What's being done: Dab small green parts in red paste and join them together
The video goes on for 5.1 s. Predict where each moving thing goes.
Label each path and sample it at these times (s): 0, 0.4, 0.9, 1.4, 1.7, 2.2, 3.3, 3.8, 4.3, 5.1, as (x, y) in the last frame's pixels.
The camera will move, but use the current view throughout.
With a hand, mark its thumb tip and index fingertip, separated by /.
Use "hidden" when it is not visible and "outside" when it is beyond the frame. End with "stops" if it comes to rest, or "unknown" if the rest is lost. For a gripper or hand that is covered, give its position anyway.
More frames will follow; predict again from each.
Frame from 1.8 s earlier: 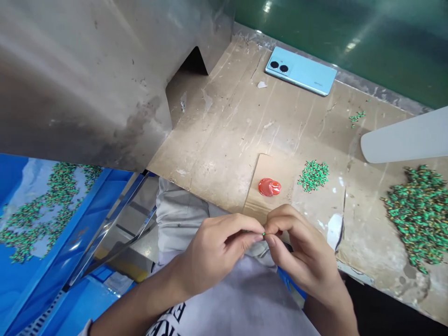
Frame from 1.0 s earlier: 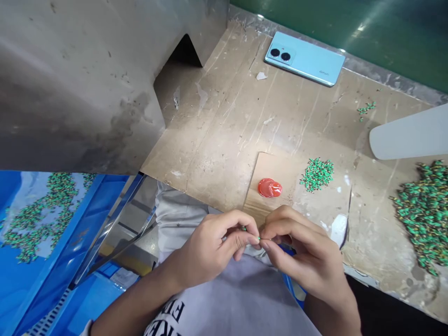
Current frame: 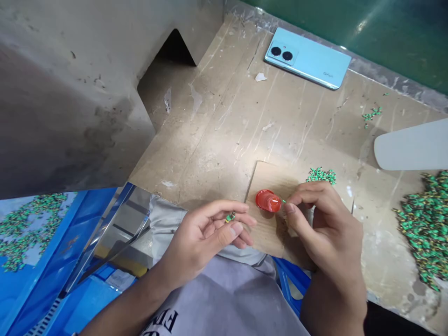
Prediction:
small green pin: (283, 202) (281, 203) (281, 201) (289, 239) (266, 285) (277, 262) (284, 259) (258, 276) (256, 278) (253, 280)
green and brass part: (230, 217) (234, 219) (239, 220) (236, 252) (252, 288) (243, 279) (248, 271) (254, 281) stops
left hand: (244, 222)/(250, 213) (241, 220)/(249, 222) (243, 225)/(250, 218) (243, 257)/(241, 253) (259, 294)/(261, 283) (245, 273)/(252, 278) (254, 274)/(255, 267) (257, 287)/(263, 279) (258, 287)/(258, 283) (260, 288)/(255, 283)
right hand: (285, 203)/(288, 211) (283, 205)/(286, 212) (282, 203)/(286, 212) (292, 240)/(294, 250) (268, 284)/(270, 299) (281, 260)/(285, 275) (285, 255)/(289, 270) (256, 274)/(262, 289) (255, 272)/(260, 287) (257, 277)/(257, 289)

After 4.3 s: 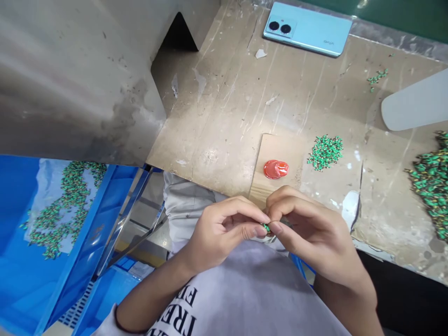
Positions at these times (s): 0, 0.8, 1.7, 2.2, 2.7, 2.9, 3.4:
left hand: (272, 232)/(271, 229) (273, 233)/(268, 228) (272, 234)/(269, 228) (267, 233)/(271, 228) (253, 231)/(266, 230) (254, 232)/(267, 232) (254, 232)/(262, 232)
right hand: (268, 222)/(273, 233) (270, 226)/(270, 236) (270, 235)/(265, 229) (275, 229)/(266, 236) unknown

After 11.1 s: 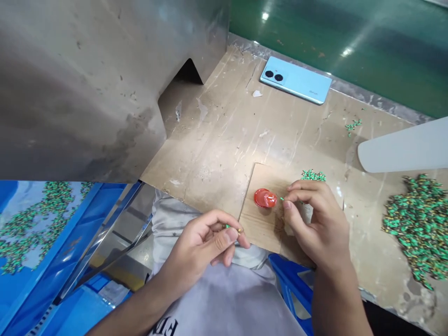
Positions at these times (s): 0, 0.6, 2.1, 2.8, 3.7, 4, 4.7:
handful of green and brass parts: (227, 227) hidden (215, 241) (216, 249) (217, 250) (219, 251) (217, 256)
small green pin: (281, 199) (278, 197) (254, 243) (249, 257) (250, 264) (249, 268) (253, 261)
green and brass part: (239, 231) (237, 236) (245, 247) (248, 261) (248, 267) (247, 270) (250, 261)
left hand: (239, 223)/(238, 232) (242, 218)/(234, 237) (260, 258)/(245, 247) (262, 274)/(254, 259) (260, 281)/(249, 269) (258, 280)/(249, 271) (263, 285)/(255, 259)
right hand: (286, 201)/(286, 205) (280, 198)/(282, 202) (256, 242)/(255, 250) (250, 253)/(253, 264) (249, 262)/(253, 273) (252, 266)/(251, 275) (259, 266)/(254, 271)

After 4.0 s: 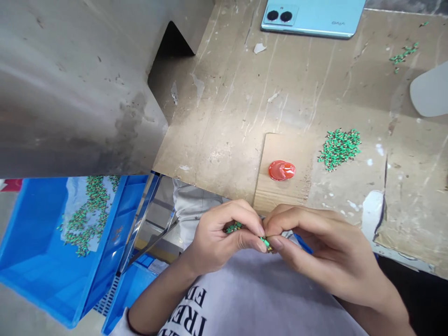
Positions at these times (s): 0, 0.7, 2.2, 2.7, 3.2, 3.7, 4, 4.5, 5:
handful of green and brass parts: (234, 227) (232, 231) (233, 235) (225, 233) (216, 231) (233, 228) (243, 238) hidden hidden
small green pin: (267, 241) (270, 233) (265, 230) hidden hidden hidden hidden hidden hidden
green and brass part: (265, 243) (267, 233) (261, 230) hidden hidden hidden hidden hidden hidden
small green pin: hidden hidden hidden hidden hidden hidden hidden (277, 226) (287, 196)
left hand: (278, 251)/(267, 243) (284, 256)/(273, 231) (257, 231)/(265, 234) (233, 217)/(236, 221) (236, 204)/(230, 197) (263, 214)/(272, 228) (279, 232)/(286, 242) (271, 227)/(274, 241) (278, 219)/(277, 229)
right hand: (271, 239)/(270, 247) (279, 238)/(271, 242) (276, 235)/(266, 243) outside (333, 170)/(331, 174) (338, 190)/(335, 192) (288, 229)/(276, 236) (284, 227)/(278, 234) (292, 220)/(288, 224)

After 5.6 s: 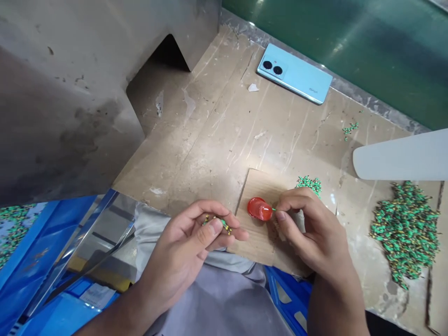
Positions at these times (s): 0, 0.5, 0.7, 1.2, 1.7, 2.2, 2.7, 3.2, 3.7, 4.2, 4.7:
handful of green and brass parts: (207, 220) (203, 225) (204, 228) (201, 228) (203, 229) (205, 231) (205, 236) (201, 256) (200, 256) (202, 266) (204, 261)
small green pin: (274, 210) (273, 211) (272, 211) (272, 211) (284, 207) (278, 209) (288, 210) (266, 267) (250, 278) (245, 267) (241, 268)
green and brass part: (225, 226) (227, 232) (234, 233) (231, 240) (230, 232) (226, 243) (232, 242) (238, 258) (235, 261) (240, 276) (239, 274)
left hand: (230, 218)/(229, 214) (230, 220)/(232, 221) (235, 222)/(233, 222) (234, 230)/(228, 222) (236, 231)/(227, 223) (232, 235)/(219, 231) (239, 238)/(224, 230) (248, 261)/(237, 245) (242, 261)/(236, 247) (247, 276)/(242, 268) (243, 277)/(238, 270)
right hand: (277, 211)/(278, 217) (275, 212)/(276, 216) (275, 211)/(276, 216) (276, 212)/(278, 217) (286, 211)/(287, 215) (283, 211)/(284, 213) (291, 213)/(294, 216) (270, 273)/(269, 287) (251, 279)/(252, 291) (247, 267)/(248, 276) (241, 266)/(244, 275)

